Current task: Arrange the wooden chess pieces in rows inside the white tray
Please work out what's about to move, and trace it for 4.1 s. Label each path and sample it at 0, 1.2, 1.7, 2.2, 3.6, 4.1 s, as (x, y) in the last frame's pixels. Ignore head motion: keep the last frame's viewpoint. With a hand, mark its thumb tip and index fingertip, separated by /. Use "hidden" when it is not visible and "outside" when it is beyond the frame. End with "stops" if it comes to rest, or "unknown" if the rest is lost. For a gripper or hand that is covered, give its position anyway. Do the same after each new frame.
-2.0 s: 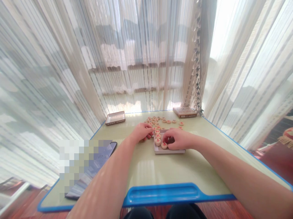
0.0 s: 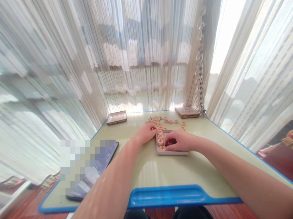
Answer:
left hand: (157, 130)/(157, 132) (155, 130)/(156, 132) (154, 129)/(155, 130) (154, 130)/(155, 133) (152, 127)/(154, 129) (148, 127)/(149, 124)
right hand: (167, 149)/(168, 147) (182, 126)/(180, 127) (182, 131)/(180, 129) (186, 127)/(184, 128) (182, 127)/(181, 125) (176, 124)/(172, 119)

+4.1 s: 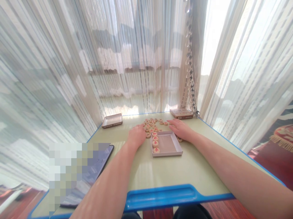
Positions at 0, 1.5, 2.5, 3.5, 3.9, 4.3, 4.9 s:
round wooden chess piece: hidden hidden hidden (160, 127) (162, 136) (158, 148) (156, 149)
left hand: (143, 129)/(144, 126) (148, 128)/(150, 127) (147, 129)/(144, 132) (161, 128)/(160, 128) (154, 126)/(155, 129) (151, 126)/(152, 131) (153, 130)/(153, 135)
right hand: (170, 125)/(167, 121) (177, 126)/(173, 124) (180, 125)/(175, 125) (161, 133)/(158, 129) (163, 140)/(162, 136) (161, 152)/(160, 149) (159, 153)/(158, 151)

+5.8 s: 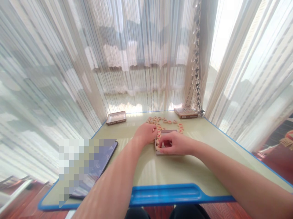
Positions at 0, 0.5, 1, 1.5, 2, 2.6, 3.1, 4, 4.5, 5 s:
left hand: (156, 130)/(155, 134) (156, 130)/(155, 135) (145, 123)/(147, 123) (146, 128)/(149, 124) (148, 127)/(152, 127) (147, 127)/(150, 123) (147, 128)/(151, 125) (146, 124)/(149, 123) stops
right hand: (162, 152)/(162, 150) (163, 151)/(161, 150) (169, 129)/(169, 132) (179, 118)/(176, 119) (170, 133)/(168, 130) (176, 132)/(167, 132) (176, 133)/(167, 134) (163, 122)/(161, 120) (150, 118)/(153, 118) (150, 117)/(151, 116)

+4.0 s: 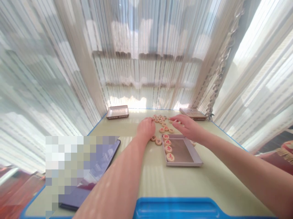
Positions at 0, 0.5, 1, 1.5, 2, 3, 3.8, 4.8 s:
round wooden chess piece: hidden (157, 116) (156, 114) (175, 136) (173, 143) (171, 142) stops
left hand: (151, 122)/(153, 121) (150, 122)/(152, 120) (150, 121)/(152, 119) (155, 122)/(160, 121) (158, 128)/(159, 133) (160, 130)/(161, 136) stops
right hand: (173, 123)/(169, 120) (155, 115)/(157, 115) (155, 114)/(156, 113) (179, 139)/(174, 136) (177, 145)/(175, 144) (175, 142)/(175, 140) (174, 141)/(172, 141) (173, 140)/(171, 140)

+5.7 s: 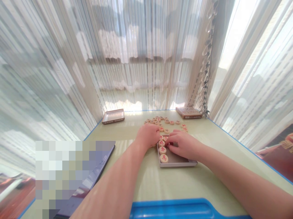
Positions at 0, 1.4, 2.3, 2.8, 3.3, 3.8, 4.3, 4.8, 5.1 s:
round wooden chess piece: hidden hidden (183, 124) (183, 124) (180, 125) (180, 125) (180, 125) (167, 135) (166, 137)
left hand: (157, 131)/(158, 135) (157, 130)/(157, 135) (151, 131)/(157, 132) (151, 131)/(158, 131) (150, 132)/(157, 131) (151, 132)/(158, 131) stops
right hand: (171, 145)/(166, 148) (172, 139)/(169, 141) (190, 124)/(184, 121) (186, 126)/(182, 124) (180, 127)/(179, 125) (181, 127)/(178, 125) (180, 126)/(178, 123) (170, 139)/(166, 134) (169, 140)/(166, 138)

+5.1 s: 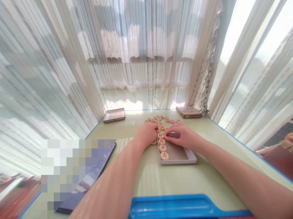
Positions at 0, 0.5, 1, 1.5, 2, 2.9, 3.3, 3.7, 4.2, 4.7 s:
round wooden chess piece: hidden hidden hidden hidden hidden hidden hidden (165, 122) (166, 118) (176, 140)
left hand: (153, 130)/(159, 130) (153, 130)/(158, 130) (155, 125)/(159, 124) (146, 125)/(151, 120) (154, 127)/(156, 125) (153, 126)/(154, 130) (152, 126)/(151, 129) (153, 126)/(153, 128) (154, 125)/(154, 129) (155, 127)/(155, 131)
right hand: (169, 138)/(166, 136) (168, 138)/(165, 136) (170, 134)/(168, 132) (174, 129)/(170, 130) (176, 127)/(173, 128) (175, 124)/(169, 125) (163, 120)/(158, 120) (167, 122)/(164, 123) (167, 120)/(165, 116) (176, 143)/(176, 140)

